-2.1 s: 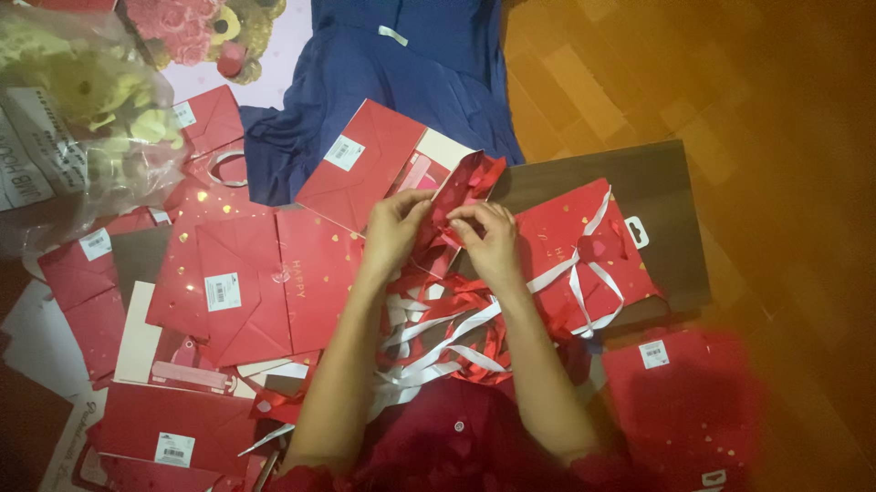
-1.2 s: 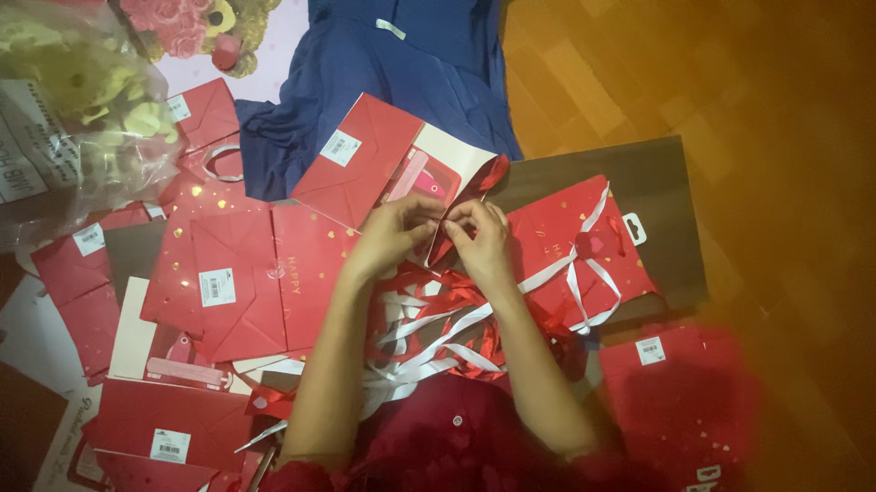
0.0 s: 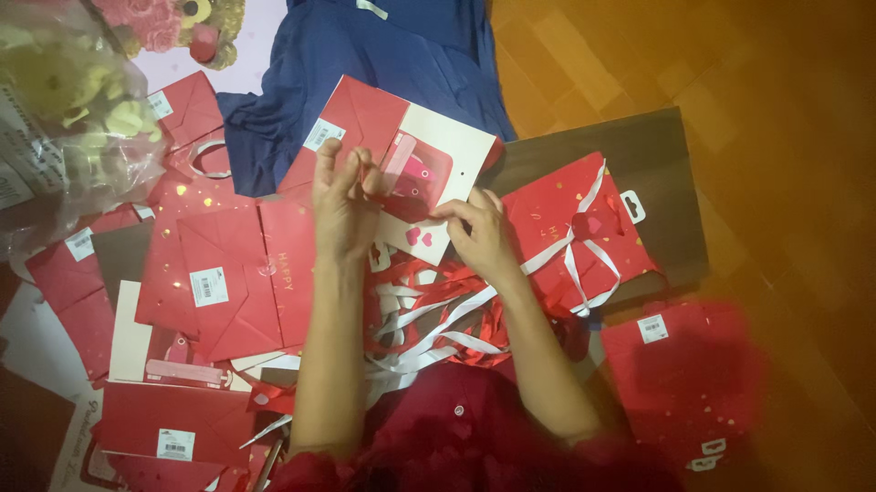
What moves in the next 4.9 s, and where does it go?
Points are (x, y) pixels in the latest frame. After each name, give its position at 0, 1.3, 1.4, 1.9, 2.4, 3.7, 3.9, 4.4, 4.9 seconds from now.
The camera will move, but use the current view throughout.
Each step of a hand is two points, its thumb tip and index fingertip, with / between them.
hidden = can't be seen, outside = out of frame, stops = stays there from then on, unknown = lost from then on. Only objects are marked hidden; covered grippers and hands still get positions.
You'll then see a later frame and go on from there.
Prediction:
cream and red gift bag with pink truck: (382, 164) (384, 174) (383, 174) (381, 172) (378, 174) (376, 176) (375, 180) (394, 171) (292, 237)
red ribbon handle: (408, 216) (444, 170) (444, 168) hidden hidden (470, 206) (454, 195) (408, 220) (359, 246)
left hand: (353, 158)/(339, 144) (441, 174)/(438, 159) (441, 174)/(438, 156) (448, 181)/(454, 169) (447, 177)/(444, 158) (452, 196)/(444, 158) (439, 189)/(438, 161) (481, 211)/(490, 182) (489, 240)/(497, 216)
right hand: (452, 219)/(439, 215) (466, 176)/(467, 159) (473, 175)/(467, 157) (472, 177)/(464, 161) (460, 184)/(460, 167) (508, 181)/(498, 178) (475, 197)/(468, 192) (480, 208)/(470, 191) (454, 224)/(420, 216)

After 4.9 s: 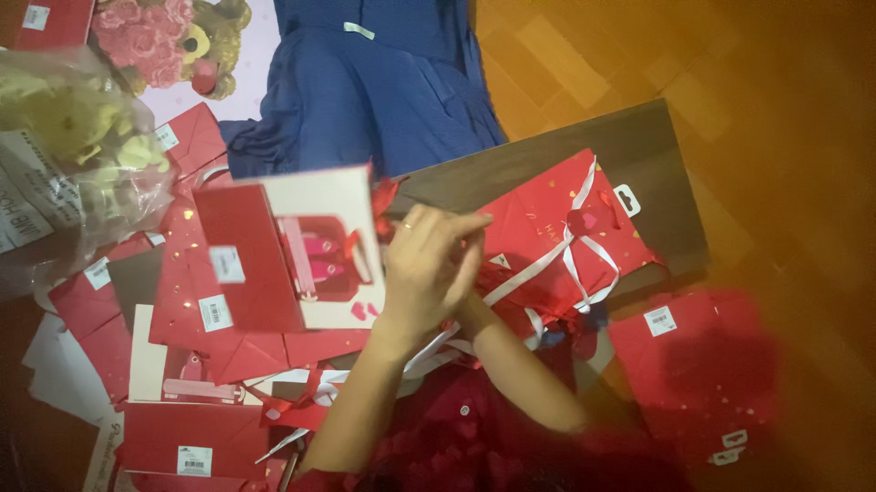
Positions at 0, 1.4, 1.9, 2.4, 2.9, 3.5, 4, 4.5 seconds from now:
cream and red gift bag with pink truck: (287, 251) (277, 290) stops
red Valentine's gift bag with gold hearts: (679, 372) (679, 372) (679, 372) (679, 372) (679, 372) (679, 372) (679, 372) (717, 354)
red ribbon handle: (359, 256) (347, 276) stops
left hand: (477, 240)/(482, 216) (615, 291)/(607, 218) (689, 333)/(691, 265) (749, 392)/(767, 331) (758, 415)/(792, 371) (687, 407)/(724, 374) (669, 395)/(699, 370) (724, 431)/(784, 391)
right hand: (447, 227)/(412, 221) (588, 273)/(624, 219) (659, 308)/(718, 263) (710, 371)/(773, 329) (740, 397)/(802, 369) (698, 410)/(737, 372) (679, 398)/(723, 364) (719, 405)/(707, 388)

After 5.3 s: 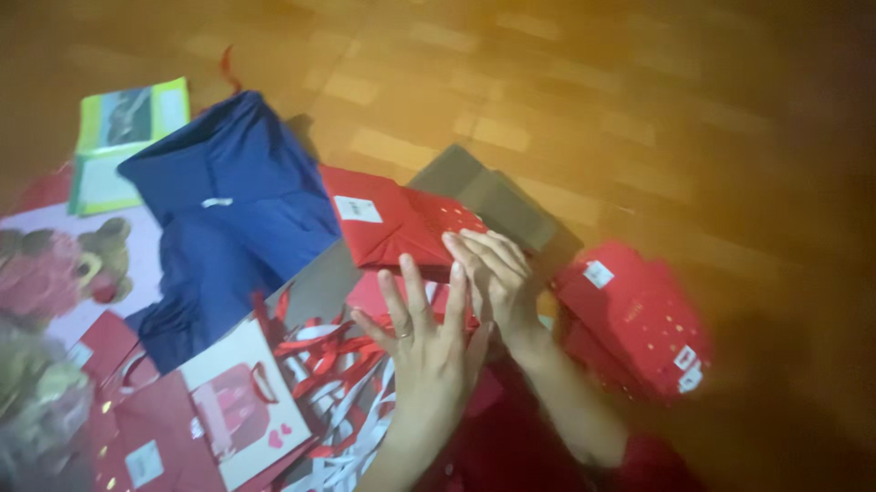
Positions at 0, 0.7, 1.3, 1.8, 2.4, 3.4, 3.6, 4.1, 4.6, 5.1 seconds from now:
red Valentine's gift bag with gold hearts: (404, 225) (235, 288) (230, 290) (230, 290) (216, 277) (214, 309) (220, 307) (235, 310) (234, 310) (242, 312)
red gift bag with white ribbon and hang tag: (383, 298) (383, 298) (383, 298) (383, 298) (383, 298) (424, 253) (421, 240) (379, 240) stops
red satin ribbon handle: hidden hidden hidden hidden hidden hidden hidden hidden (318, 267) (318, 233)
left hand: (487, 321)/(457, 264) (339, 324)/(271, 287) (311, 300)/(267, 283) (316, 296)/(276, 283) (299, 295)/(253, 279) (252, 300)/(231, 273) (262, 298)/(241, 274) (287, 287)/(267, 271) (277, 292)/(269, 278) (286, 292)/(279, 283)
right hand: (457, 261)/(449, 232) (261, 344)/(244, 309) (312, 316)/(297, 289) (306, 286)/(297, 259) (292, 263)/(278, 254) (319, 339)/(299, 303) (315, 315)/(303, 279) (329, 252)/(319, 246) (320, 255)/(319, 251) (338, 218)/(331, 219)

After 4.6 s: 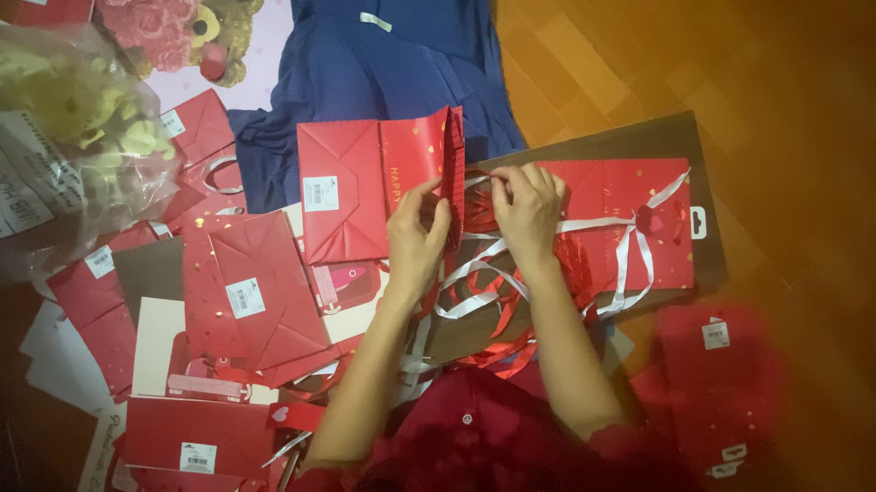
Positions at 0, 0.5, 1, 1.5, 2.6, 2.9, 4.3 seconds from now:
red satin ribbon handle: (486, 191) (525, 163) (484, 184) (467, 197) (497, 186) (517, 186) (461, 213)
left hand: (444, 202)/(439, 179) (444, 202)/(439, 185) (454, 204)/(446, 179) (451, 206)/(430, 165) (452, 205)/(443, 175) (451, 210)/(447, 189) (435, 206)/(438, 201)
right hand: (496, 179)/(497, 175) (562, 161)/(552, 157) (501, 189)/(489, 170) (476, 204)/(469, 191) (490, 196)/(495, 187) (487, 192)/(483, 185) (465, 204)/(474, 172)

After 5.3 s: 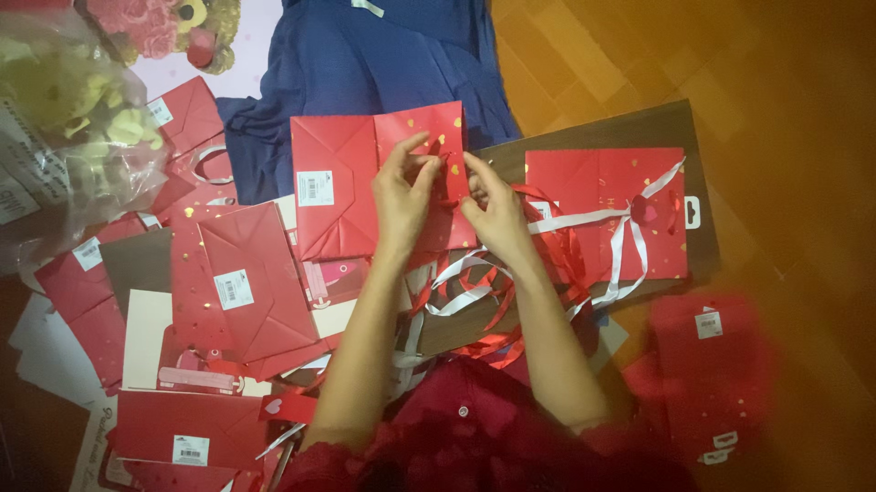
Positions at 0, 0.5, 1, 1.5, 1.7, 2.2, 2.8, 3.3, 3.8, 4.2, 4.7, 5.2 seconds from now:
red Valentine's gift bag with gold hearts: (379, 182) (379, 182) (382, 184) (382, 189) (381, 189) (371, 187) (410, 183) (367, 186) (367, 196) (355, 201) (365, 199) (365, 196)
red satin ribbon handle: (438, 171) (443, 159) (452, 165) (467, 157) (471, 163) (450, 182) (466, 160) (479, 142) (477, 142) (457, 129) (434, 123) (445, 123)
red satin ribbon strip: hidden hidden hidden hidden hidden hidden hidden hidden hidden (484, 170) (486, 168) (459, 183)
left hand: (432, 162)/(426, 140) (435, 163)/(436, 154) (442, 162)/(440, 155) (444, 162)/(412, 134) (440, 167)/(415, 138) (434, 175)/(426, 128) (521, 256)/(525, 215) (489, 222)/(442, 165) (445, 205)/(428, 166) (439, 195)/(429, 162) (443, 189)/(429, 157) (454, 197)/(438, 153)
right hand: (466, 202)/(466, 154) (461, 204)/(452, 152) (454, 161)/(445, 154) (501, 153)/(494, 149) (503, 165)/(496, 160) (461, 205)/(454, 189) (522, 199)/(510, 183) (435, 235)/(445, 221) (445, 256)/(438, 246) (495, 168)/(491, 153) (475, 182)/(481, 158) (481, 182)/(485, 156)

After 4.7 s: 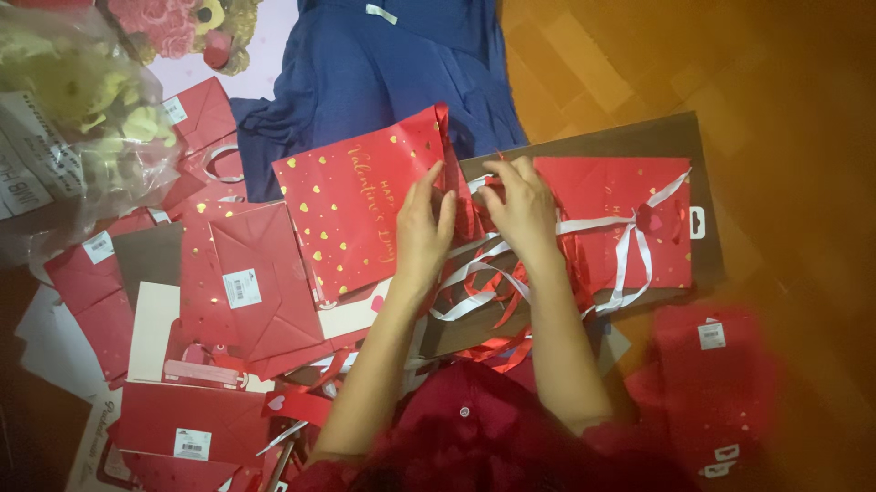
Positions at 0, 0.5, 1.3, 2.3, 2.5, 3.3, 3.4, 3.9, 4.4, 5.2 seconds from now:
red Valentine's gift bag with gold hearts: (374, 204) (374, 201) (376, 202) (397, 194) stops
red satin ribbon handle: (443, 130) (454, 130) hidden (489, 151) (487, 151) (479, 144) (479, 144) (479, 147) (487, 151) (479, 136)
red satin ribbon strip: (493, 175) (467, 189) (432, 203) (466, 192) (463, 192) (460, 223) (459, 223) (458, 229) (463, 230) (460, 214)
left hand: (451, 194)/(438, 163) (462, 203)/(447, 159) (462, 211)/(456, 164) (457, 222)/(452, 221) (458, 224)/(449, 226) (453, 218)/(446, 225) (452, 219)/(446, 227) (450, 220)/(445, 228) (454, 226)/(453, 224) (446, 211)/(446, 212)
right hand: (482, 189)/(489, 165) (489, 188)/(494, 163) (448, 213)/(456, 193) (471, 194)/(474, 175) (466, 198)/(468, 177) (465, 227)/(468, 224) (465, 227)/(468, 224) (464, 234)/(466, 229) (471, 235)/(472, 234) (469, 214)/(470, 187)

